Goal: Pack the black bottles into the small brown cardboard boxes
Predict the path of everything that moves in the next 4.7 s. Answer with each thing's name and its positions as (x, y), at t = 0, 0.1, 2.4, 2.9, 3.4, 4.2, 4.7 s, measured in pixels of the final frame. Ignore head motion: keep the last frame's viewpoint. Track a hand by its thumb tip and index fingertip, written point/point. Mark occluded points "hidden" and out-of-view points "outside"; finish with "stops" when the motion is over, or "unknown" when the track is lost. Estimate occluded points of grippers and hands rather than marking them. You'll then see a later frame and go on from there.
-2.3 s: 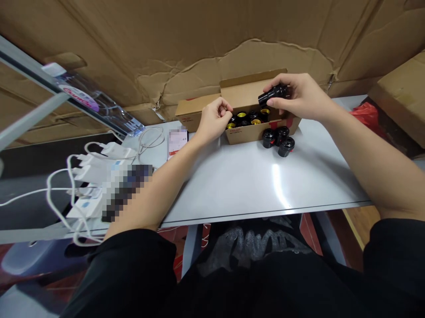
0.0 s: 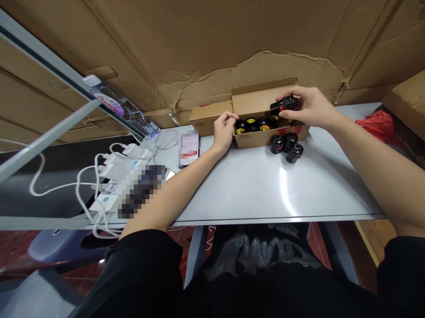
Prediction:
black bottle with red label: (285, 105) (284, 107) (286, 109) (284, 115) (282, 117) (279, 108) (284, 116)
right hand: (278, 118)/(276, 105) (280, 119)/(276, 106) (281, 122)/(282, 104) (279, 127)/(276, 116) (274, 126)/(274, 118) (273, 118)/(270, 103) (275, 124)/(281, 114)

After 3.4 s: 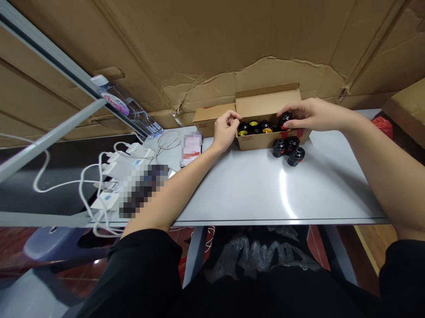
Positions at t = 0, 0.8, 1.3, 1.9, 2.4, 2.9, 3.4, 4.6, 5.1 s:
black bottle with red label: (284, 121) (282, 112) (287, 119) (280, 126) stops
black bottle with red label: (278, 148) (278, 148) (278, 148) (278, 148) (278, 148) (278, 148) (279, 148) (276, 120) (294, 108)
right hand: (277, 129)/(277, 121) (276, 121)/(273, 106) (278, 127)/(283, 118) (272, 119)/(281, 127) (273, 117)/(277, 123) (271, 124)/(277, 130) (283, 144)/(282, 145) (271, 127)/(263, 121) (287, 117)/(284, 107)

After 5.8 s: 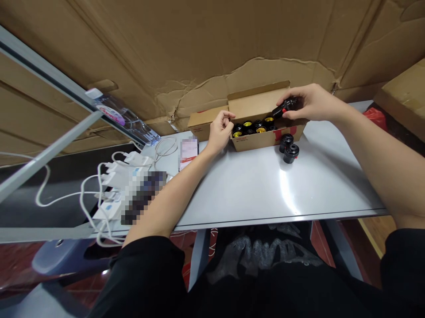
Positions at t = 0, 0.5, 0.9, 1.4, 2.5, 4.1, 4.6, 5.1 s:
black bottle with red label: (287, 107) (287, 109) (291, 109) (292, 109) (294, 111) hidden (281, 120) (281, 119)
right hand: (281, 118)/(277, 108) (276, 117)/(277, 111) (290, 119)/(284, 111) (287, 119)/(283, 111) (284, 121)/(284, 114) unknown

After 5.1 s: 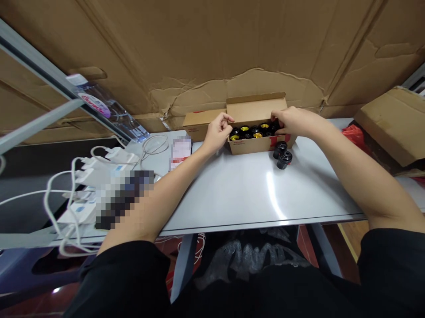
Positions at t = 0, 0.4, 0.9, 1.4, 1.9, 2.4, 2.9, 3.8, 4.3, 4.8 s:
black bottle with red label: (284, 160) (284, 159) (270, 168) (268, 141) (280, 116) (280, 116) (279, 116) (279, 114) stops
left hand: (228, 129)/(232, 123) (228, 129)/(232, 123) (229, 130)/(232, 125) (229, 129)/(230, 126) (228, 130)/(231, 126) (228, 129)/(230, 126) (228, 129)/(231, 126) (228, 128)/(230, 131) (229, 127)/(230, 131) (230, 126)/(222, 125)
right hand: (278, 131)/(274, 124) (290, 155)/(289, 150) (279, 169)/(273, 174) (271, 150)/(258, 144) (276, 121)/(270, 115) (276, 126)/(270, 114) (274, 124)/(268, 114) (273, 128)/(272, 113) stops

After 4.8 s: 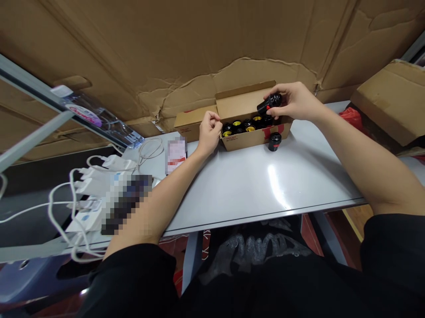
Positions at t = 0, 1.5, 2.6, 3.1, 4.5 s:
black bottle with red label: (270, 102) (271, 104) (272, 119) (272, 123) hidden
right hand: (265, 120)/(265, 102) (264, 118)/(266, 102) (277, 124)/(272, 116) (278, 123)/(273, 122) (273, 142)/(267, 138)

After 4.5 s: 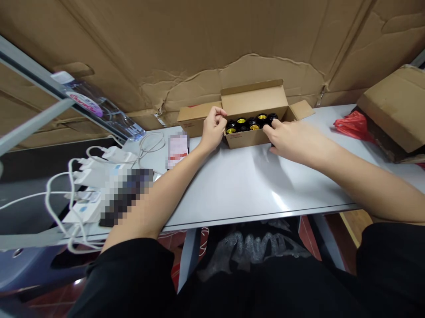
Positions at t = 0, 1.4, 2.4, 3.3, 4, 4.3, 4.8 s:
black bottle with red label: (277, 143) hidden (289, 107) (288, 109) (284, 112) (284, 112) (286, 109)

